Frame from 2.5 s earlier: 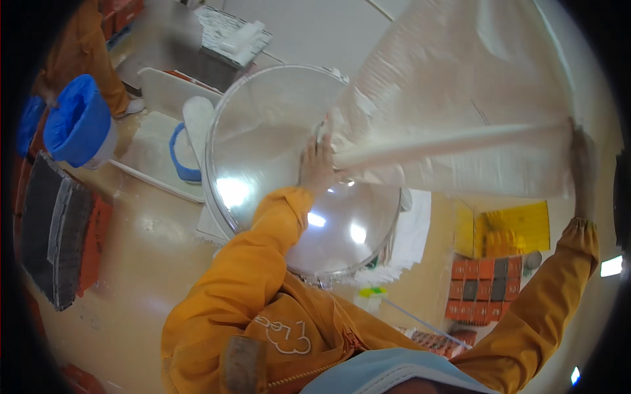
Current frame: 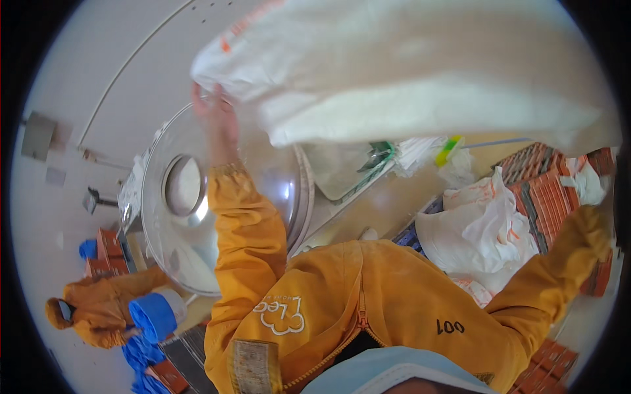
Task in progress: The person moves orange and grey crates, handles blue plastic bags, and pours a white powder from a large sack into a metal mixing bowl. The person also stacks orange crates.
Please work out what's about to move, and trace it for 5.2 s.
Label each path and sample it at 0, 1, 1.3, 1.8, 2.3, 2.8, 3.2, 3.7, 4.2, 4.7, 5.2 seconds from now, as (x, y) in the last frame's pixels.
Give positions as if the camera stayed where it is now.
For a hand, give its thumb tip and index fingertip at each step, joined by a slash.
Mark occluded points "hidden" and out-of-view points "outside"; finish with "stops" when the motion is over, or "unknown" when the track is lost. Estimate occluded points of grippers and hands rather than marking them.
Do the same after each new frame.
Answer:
white flour sack with orange print: (414, 74) (458, 33) (395, 23) (369, 59) stops
left hand: (219, 87)/(204, 79) outside (311, 52)/(303, 51) (291, 211)/(283, 212) (280, 254)/(268, 262) (234, 254)/(219, 279) (198, 239)/(182, 248) (183, 217)/(174, 210) (218, 215)/(200, 211) (234, 258)/(214, 274) unknown

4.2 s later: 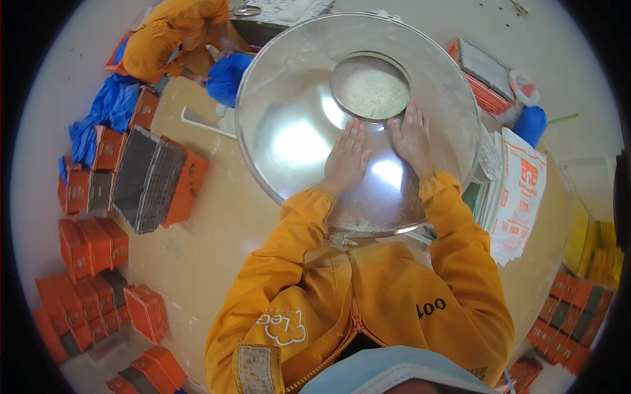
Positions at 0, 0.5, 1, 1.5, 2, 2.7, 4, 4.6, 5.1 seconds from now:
left hand: (369, 152)/(359, 126) (324, 187)/(291, 173) unknown
right hand: (390, 121)/(413, 102) (378, 177)/(379, 137) (307, 132)/(302, 98) (383, 126)/(414, 94) (379, 122)/(414, 88) (381, 123)/(415, 86) (382, 121)/(414, 88) (383, 121)/(416, 87) (386, 123)/(400, 90)

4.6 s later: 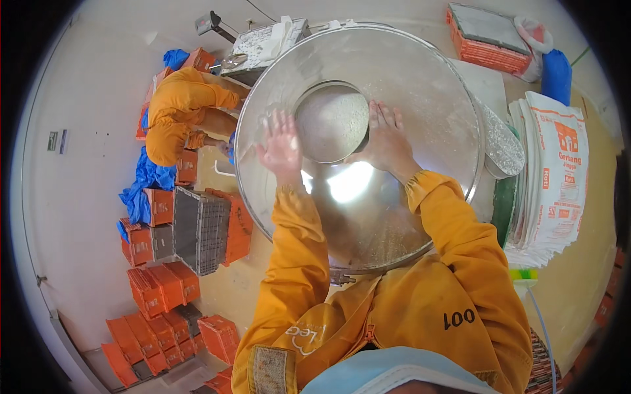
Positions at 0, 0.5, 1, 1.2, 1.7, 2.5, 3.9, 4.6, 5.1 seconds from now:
left hand: (261, 129)/(270, 111) (280, 200)/(266, 180) (305, 353)/(305, 353) (320, 352)/(323, 350) (230, 375)/(229, 375) (205, 364)/(206, 365) (151, 317)/(151, 318) (154, 334)/(155, 333) (155, 336)/(155, 332)
right hand: (350, 157)/(376, 102) (357, 155)/(353, 118) (300, 152)/(330, 146) (274, 144)/(300, 130) (188, 250)/(187, 244) (208, 270)/(212, 265) (143, 287)/(141, 282) (159, 297)/(155, 293) (134, 274)/(136, 273)

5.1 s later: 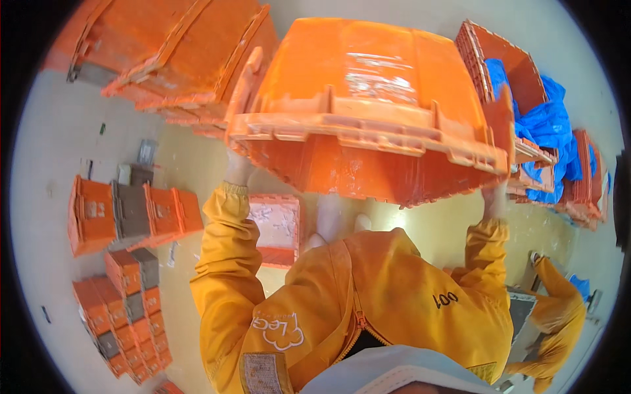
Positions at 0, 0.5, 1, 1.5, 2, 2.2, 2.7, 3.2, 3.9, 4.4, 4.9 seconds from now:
empty open orange crate: (370, 113) (345, 148) (312, 197) (290, 179) (304, 161) (262, 158) (301, 192) (300, 173) (295, 161) (320, 92) (320, 92)
orange crate with hinged lid: (133, 34) (133, 34) (133, 34) (133, 34) (133, 34) (133, 34) (133, 34) (133, 34) outside outside outside
left hand: (237, 135)/(248, 126) (263, 222)/(270, 194) (309, 292)/(284, 261) (342, 255)/(333, 240) (327, 236)/(324, 225) (309, 232)/(299, 223) (357, 228)/(353, 216) (336, 235)/(334, 223) (304, 215)/(308, 218) (245, 51)/(241, 51) unknown
right hand: (501, 159)/(492, 150) (459, 76)/(441, 78) (369, 33)/(359, 48) (316, 113)/(315, 126) (290, 95)/(292, 111) (232, 84)/(236, 101) (244, 184)/(252, 185) (305, 130)/(303, 126) unknown

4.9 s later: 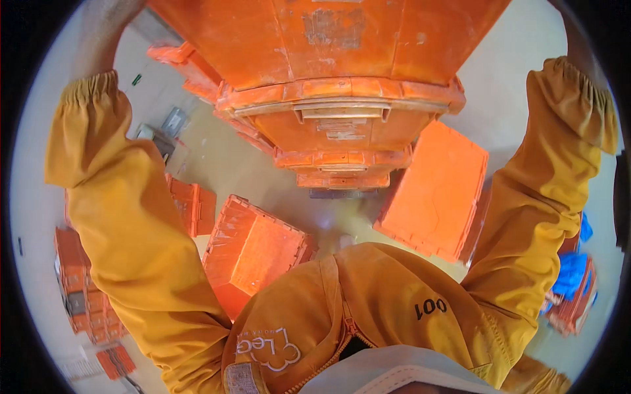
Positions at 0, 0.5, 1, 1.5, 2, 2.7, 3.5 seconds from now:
empty open orange crate: (256, 254) (256, 254) (256, 254) (256, 254) (256, 254) (256, 254) (255, 292)
orange crate with hinged lid: outside (328, 16) outside outside outside stops
blue plastic bag: hidden hidden hidden hidden outside outside (332, 30)

